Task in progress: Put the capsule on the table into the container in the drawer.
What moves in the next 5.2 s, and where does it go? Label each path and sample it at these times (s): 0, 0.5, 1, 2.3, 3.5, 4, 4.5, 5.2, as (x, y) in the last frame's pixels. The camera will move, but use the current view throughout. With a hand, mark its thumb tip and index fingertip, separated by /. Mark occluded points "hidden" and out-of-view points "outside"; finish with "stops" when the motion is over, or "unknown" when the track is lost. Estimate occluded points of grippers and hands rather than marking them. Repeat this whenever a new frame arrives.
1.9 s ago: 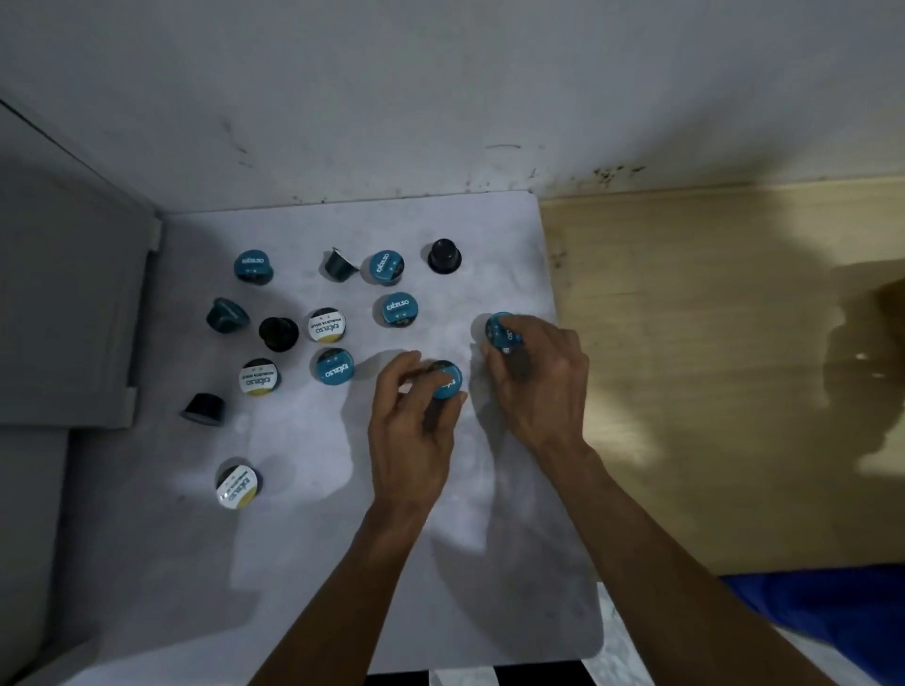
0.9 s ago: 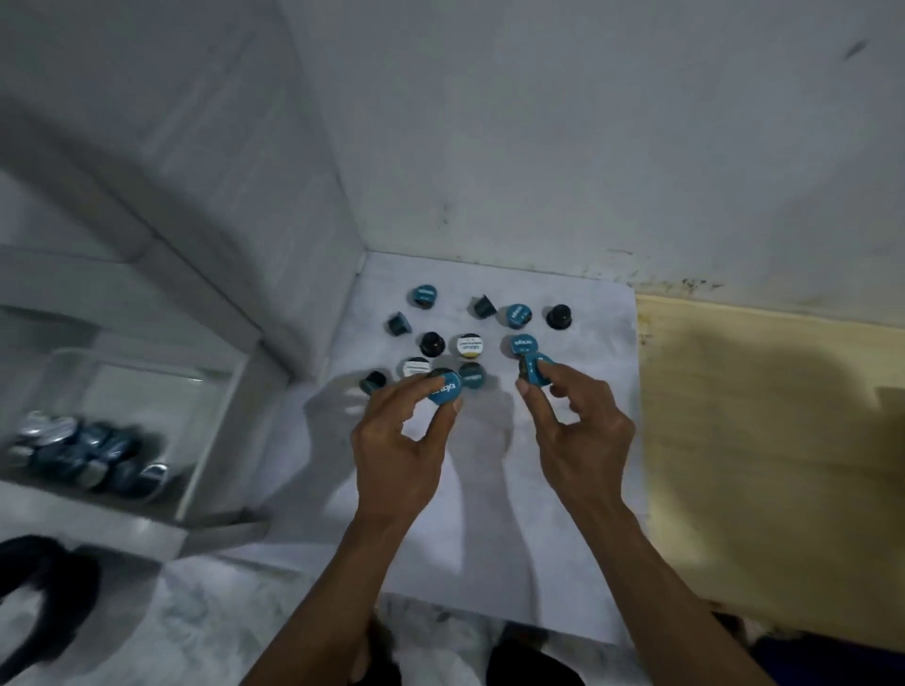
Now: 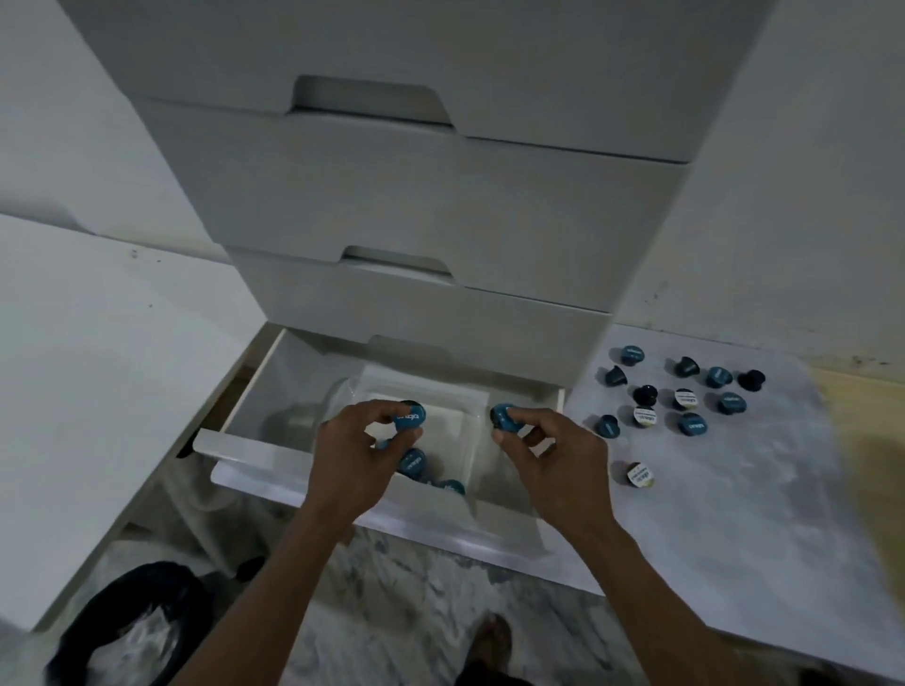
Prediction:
teal-lidded coffee capsule: (409, 416) (426, 416) (434, 433) (434, 459) (423, 463) stops
teal-lidded coffee capsule: (505, 417) (456, 429) (452, 440) (455, 466) stops
teal-lidded coffee capsule: (607, 426) (607, 426) (607, 426) (607, 426) (607, 426) (610, 426) (613, 421) (671, 421)
white-lidded coffee capsule: (639, 474) (639, 474) (639, 474) (639, 474) (639, 474) (636, 476) (668, 469) (721, 440)
left hand: (417, 429)/(414, 413) (427, 424)/(423, 413) (434, 442)/(435, 431) (433, 457)/(443, 442) (645, 436)/(650, 431) (607, 432)/(616, 420) (636, 431)/(614, 406) (681, 434)/(671, 415)
right hand: (499, 431)/(508, 413) (449, 436)/(450, 426) (453, 444)/(456, 441) (461, 454)/(458, 461) (684, 450)/(684, 436) (632, 486)/(633, 467) (664, 476)/(672, 456) (717, 452)/(730, 436)

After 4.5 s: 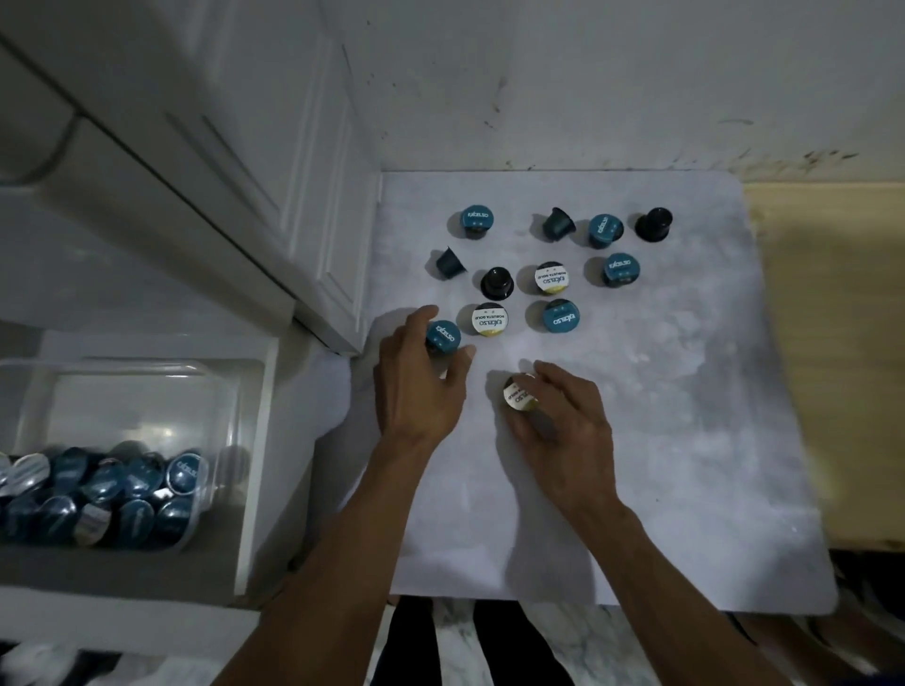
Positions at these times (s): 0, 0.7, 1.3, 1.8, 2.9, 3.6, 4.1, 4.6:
teal-lidded coffee capsule: (443, 337) (468, 355) outside outside (18, 420) (12, 430) stops
white-lidded coffee capsule: (519, 395) (549, 374) outside outside (46, 424) stops
left hand: (471, 347)/(440, 314) (476, 380)/(459, 348) outside outside outside outside outside/(10, 431) (460, 436)/(449, 399)
right hand: (514, 406)/(524, 375) (538, 399)/(563, 365) outside outside (51, 434)/(47, 417) outside/(0, 398) outside/(28, 415) (509, 413)/(530, 374)

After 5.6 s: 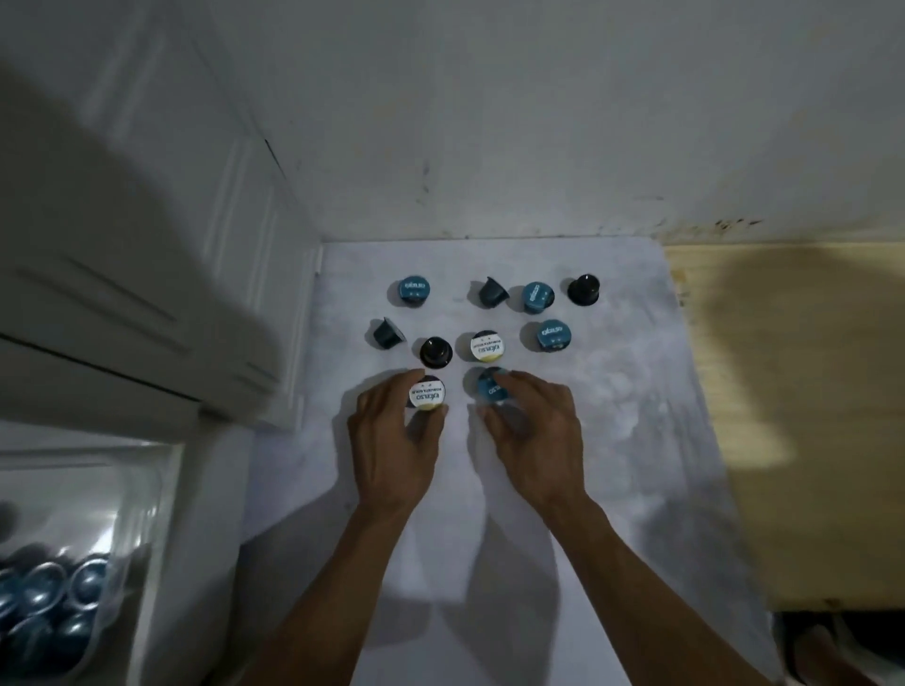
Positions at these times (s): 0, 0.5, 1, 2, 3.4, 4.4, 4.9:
white-lidded coffee capsule: (426, 392) (429, 391) (367, 492) outside outside outside outside
teal-lidded coffee capsule: (493, 383) (488, 391) (476, 473) outside (18, 530) (15, 540) (15, 540)
left hand: (445, 404)/(425, 383) (441, 403)/(426, 385) (388, 509)/(363, 494) outside outside outside outside
right hand: (487, 413)/(502, 380) (486, 407)/(501, 387) (469, 505)/(488, 466) outside (13, 549)/(11, 527) outside outside

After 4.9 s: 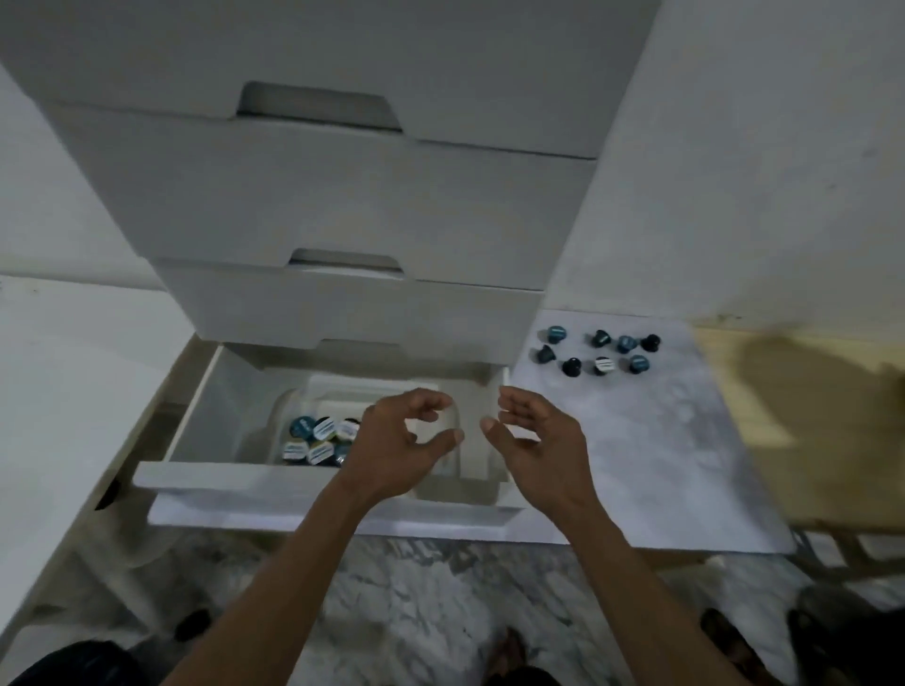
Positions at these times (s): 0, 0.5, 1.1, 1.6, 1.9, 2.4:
left hand: (462, 432)/(454, 403) (661, 400)/(651, 377) (609, 374)/(598, 354) (580, 375)/(578, 363) (581, 373)/(577, 361) (585, 381)/(575, 373)
right hand: (486, 421)/(502, 392) (708, 390)/(714, 372) (655, 376)/(655, 359) (605, 380)/(603, 362) (600, 376)/(602, 368) (601, 385)/(606, 375)

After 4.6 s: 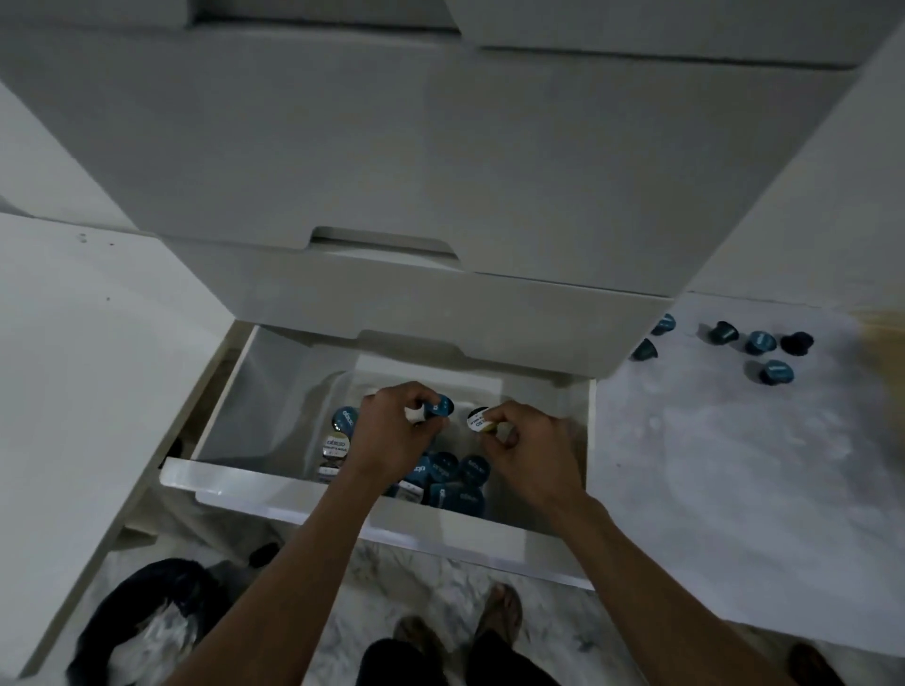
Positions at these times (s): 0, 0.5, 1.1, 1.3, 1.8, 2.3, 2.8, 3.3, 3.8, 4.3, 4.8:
teal-lidded coffee capsule: (440, 407) (450, 414) (445, 420) (446, 421) (451, 435) stops
white-lidded coffee capsule: (481, 420) (472, 423) (478, 429) (477, 427) (476, 441) stops
left hand: (441, 418)/(439, 405) (447, 425)/(452, 415) (451, 426)/(449, 421) (446, 418)/(449, 409) (448, 422)/(456, 413) (444, 409)/(438, 390) (504, 444)/(498, 423) (779, 430)/(769, 410) (805, 365)/(784, 340) (812, 377)/(768, 364) (787, 380)/(771, 364)
right hand: (480, 433)/(479, 419) (479, 432)/(476, 426) (481, 433)/(476, 429) (488, 436)/(476, 427) (489, 435)/(472, 422) (482, 424)/(484, 401) (559, 466)/(571, 433) (849, 451)/(856, 423) (864, 358)/(864, 341) (797, 347)/(791, 330) (807, 353)/(812, 325)

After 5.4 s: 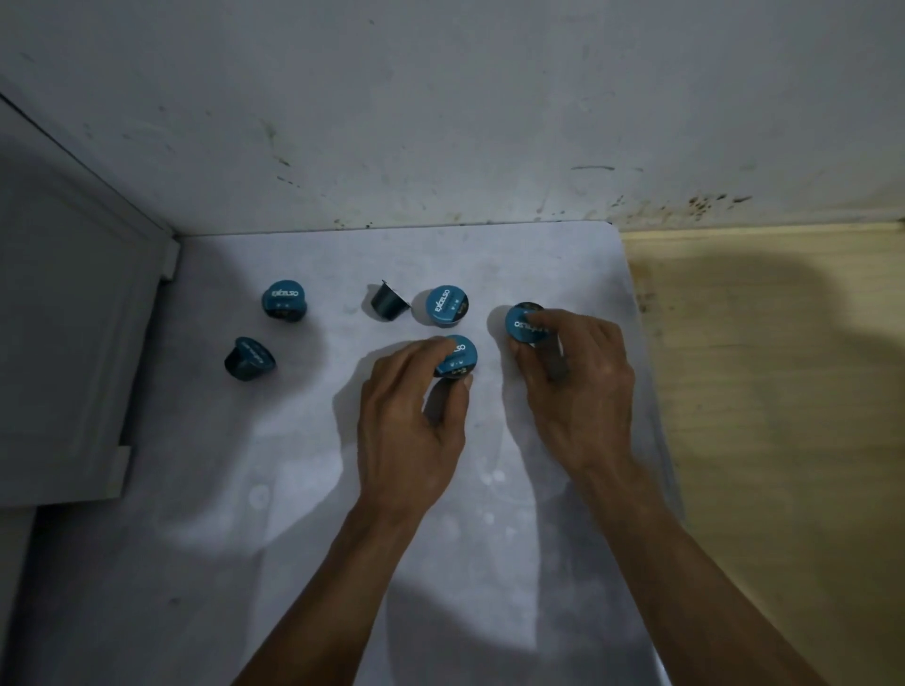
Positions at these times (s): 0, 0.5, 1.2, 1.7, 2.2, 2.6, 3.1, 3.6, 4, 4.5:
teal-lidded coffee capsule: (455, 356) (420, 357) hidden hidden outside outside outside outside outside outside
teal-lidded coffee capsule: (526, 322) (512, 336) outside hidden outside outside outside outside outside outside
left hand: (466, 374)/(449, 344) (434, 378)/(414, 348) unknown
right hand: (516, 343)/(538, 323) (504, 361)/(526, 339) outside unknown

